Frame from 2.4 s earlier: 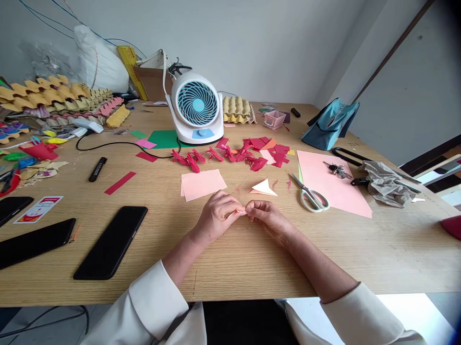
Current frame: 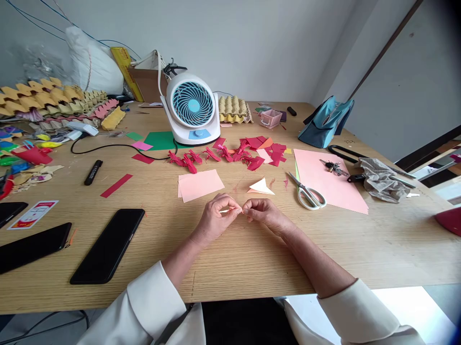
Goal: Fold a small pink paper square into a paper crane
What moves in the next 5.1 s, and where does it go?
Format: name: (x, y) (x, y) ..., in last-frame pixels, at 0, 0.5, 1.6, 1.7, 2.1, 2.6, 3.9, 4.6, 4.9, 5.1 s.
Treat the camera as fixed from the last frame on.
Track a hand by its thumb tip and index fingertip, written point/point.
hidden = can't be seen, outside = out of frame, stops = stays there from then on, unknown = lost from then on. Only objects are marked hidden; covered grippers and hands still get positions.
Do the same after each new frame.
right hand: (241, 211)/(244, 215) (241, 211)/(245, 213) (241, 211)/(244, 216) (241, 211)/(244, 216) (243, 211)/(245, 217) (243, 211)/(247, 217) (246, 211)/(244, 215) (235, 213)/(241, 220) (234, 219)/(239, 223) (235, 219)/(241, 224)

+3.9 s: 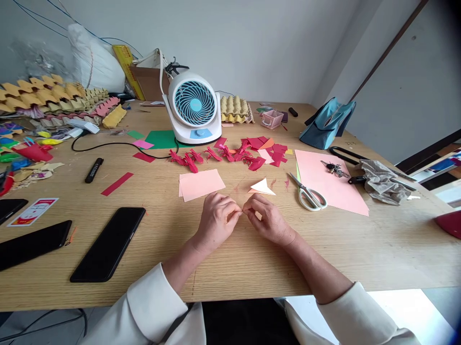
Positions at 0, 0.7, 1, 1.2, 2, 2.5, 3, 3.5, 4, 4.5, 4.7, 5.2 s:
left hand: (238, 210)/(239, 216) (241, 204)/(242, 206) (241, 209)/(238, 214) (242, 210)/(238, 216) (235, 198)/(239, 194) (242, 210)/(240, 212) (239, 205)/(237, 209) (242, 207)/(240, 206) (240, 207)/(239, 204) (242, 208)/(237, 212) stops
right hand: (248, 211)/(246, 216) (237, 213)/(242, 220) (235, 219)/(241, 224) (236, 219)/(242, 224) (245, 207)/(250, 218) (243, 214)/(241, 222) (239, 210)/(241, 211) (241, 207)/(244, 211) (241, 207)/(244, 209) (238, 210)/(243, 214) (237, 210)/(239, 212) (238, 212)/(241, 216)

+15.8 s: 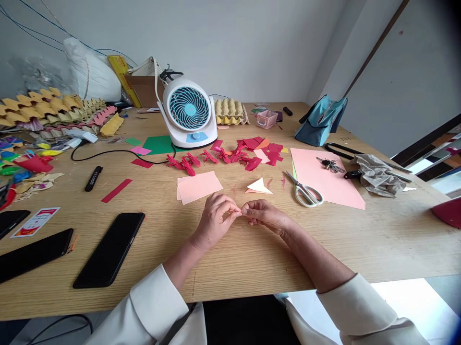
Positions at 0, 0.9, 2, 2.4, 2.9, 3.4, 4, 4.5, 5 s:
small pink folded paper crane: (239, 213) (237, 208) (237, 206) (238, 203) (238, 205) (238, 205) (236, 199) (234, 202) (233, 204)
left hand: (240, 210)/(238, 214) (237, 207)/(235, 211) (236, 203)/(240, 202) (239, 204)/(236, 202) (239, 206)/(235, 202) (237, 206)/(235, 207) (239, 207)/(238, 198) (237, 202)/(234, 206) (237, 203)/(233, 208)
right hand: (240, 214)/(244, 217) (240, 207)/(242, 209) (232, 213)/(237, 217) (236, 206)/(240, 212) (238, 207)/(241, 210) (239, 206)/(239, 208) (243, 202)/(246, 205) (238, 206)/(240, 211) (234, 209)/(239, 214)

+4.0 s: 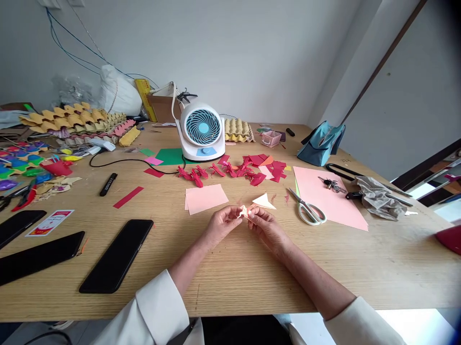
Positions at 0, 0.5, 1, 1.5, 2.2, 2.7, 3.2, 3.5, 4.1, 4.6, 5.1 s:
small pink folded paper crane: (243, 212) (241, 214) (240, 217) (241, 213) (234, 208) (227, 202) (222, 199) (219, 198) stops
white-handled scissors: (306, 208) (306, 208) (306, 208) (306, 208) (306, 208) (304, 204) (256, 217) (242, 231) stops
left hand: (246, 219)/(244, 211) (244, 215)/(241, 218) (244, 216)/(240, 220) (245, 217)/(243, 222) (239, 212)/(233, 218) (231, 207)/(228, 213) (225, 204)/(223, 209) stops
right hand: (250, 215)/(252, 218) (245, 218)/(246, 224) (241, 221)/(245, 226) (241, 221)/(247, 228) (263, 209)/(263, 214) (305, 208)/(314, 208) (254, 219)/(254, 223) (241, 234)/(247, 243) (238, 237)/(247, 245) stops

